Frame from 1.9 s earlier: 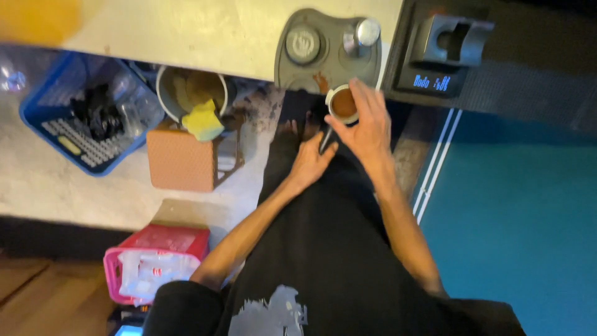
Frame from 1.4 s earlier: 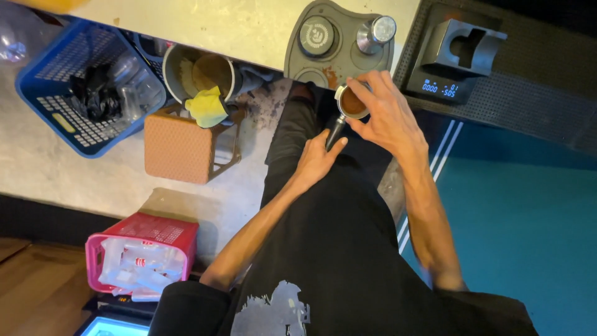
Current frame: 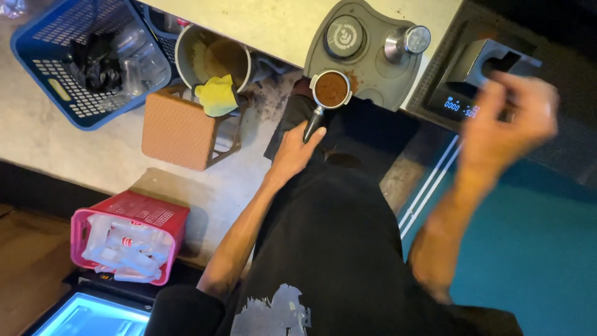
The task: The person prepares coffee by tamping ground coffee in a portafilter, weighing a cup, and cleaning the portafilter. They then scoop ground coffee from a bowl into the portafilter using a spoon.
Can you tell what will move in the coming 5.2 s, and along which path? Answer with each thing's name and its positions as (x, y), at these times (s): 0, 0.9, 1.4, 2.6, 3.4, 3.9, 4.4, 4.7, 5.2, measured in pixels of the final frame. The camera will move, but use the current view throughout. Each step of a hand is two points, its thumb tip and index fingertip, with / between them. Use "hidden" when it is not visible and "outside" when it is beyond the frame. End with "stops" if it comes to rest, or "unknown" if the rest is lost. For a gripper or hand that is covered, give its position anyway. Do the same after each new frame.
round black coffee distributor with white logo: (345, 36) (317, 83) (337, 68) (342, 29) stops
silver metal tamper: (409, 42) (409, 42) (409, 42) (319, 83) (323, 86) (314, 84) (313, 78) (317, 84) (373, 61)
left hand: (323, 129)/(308, 142) (320, 128)/(311, 142) (322, 126)/(308, 146) (321, 120)/(314, 145) stops
right hand: (498, 83)/(493, 78) (344, 106)/(306, 87) (321, 94)/(334, 55) (326, 94)/(336, 91) (337, 99)/(333, 93) (329, 91)/(324, 88) (331, 86)/(323, 85) (332, 88)/(327, 89) (377, 76)/(381, 68)

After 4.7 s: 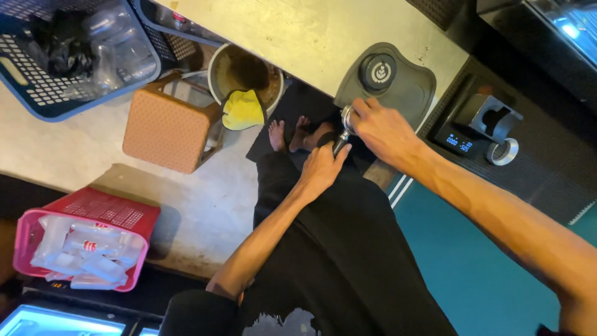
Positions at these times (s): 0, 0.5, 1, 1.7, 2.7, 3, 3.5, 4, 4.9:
portafilter with black handle: (346, 133) (351, 130) (378, 146) outside outside outside stops
silver metal tamper: (354, 118) (407, 106) (434, 104) stops
left hand: (348, 144)/(337, 158) (347, 148)/(337, 164) (372, 175)/(365, 185) outside outside outside outside outside outside
right hand: (365, 122)/(361, 122) (407, 118)/(411, 111) (400, 117)/(395, 90) outside outside outside outside outside unknown

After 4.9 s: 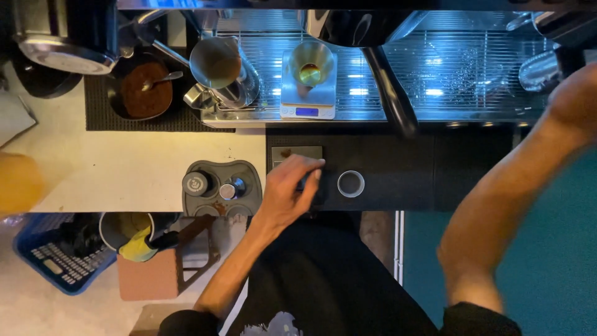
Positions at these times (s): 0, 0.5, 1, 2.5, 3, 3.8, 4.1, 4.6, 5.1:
metal dosing ring: (351, 184) (351, 184) (351, 184) (352, 154) stops
left hand: (320, 175)/(326, 166) (259, 210)/(259, 217) (200, 195)/(193, 188) (246, 188)/(234, 180) (246, 189)/(227, 179) (248, 184)/(238, 180) (245, 176)/(241, 185) (231, 174)/(245, 186) (231, 174)/(243, 184)

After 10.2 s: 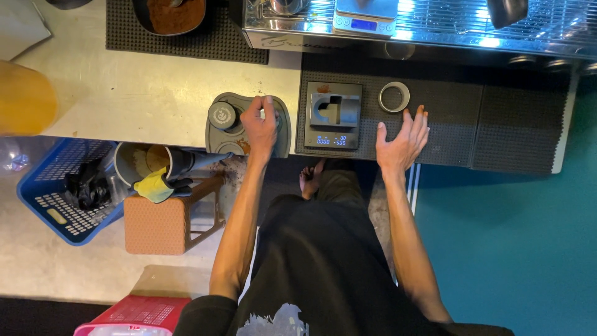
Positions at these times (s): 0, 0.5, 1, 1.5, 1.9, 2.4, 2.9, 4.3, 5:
left hand: (266, 98)/(275, 113) (266, 99)/(275, 114) (265, 99)/(275, 113) (265, 99)/(276, 113) (265, 100)/(275, 113) (350, 59)/(322, 19) (368, 41)/(332, 2) (279, 99)/(275, 115) (276, 97)/(274, 114)

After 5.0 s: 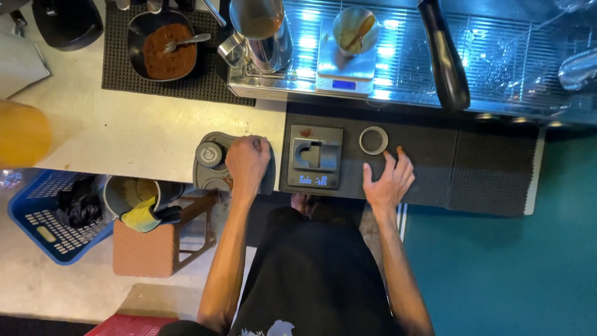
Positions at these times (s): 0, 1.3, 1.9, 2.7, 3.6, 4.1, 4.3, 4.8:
left hand: (262, 140)/(260, 155) (260, 137)/(259, 154) (258, 136)/(258, 154) (258, 134)/(259, 153) (259, 134)/(259, 153) (258, 136)/(258, 155) (259, 135)/(260, 159) (245, 133)/(263, 160)

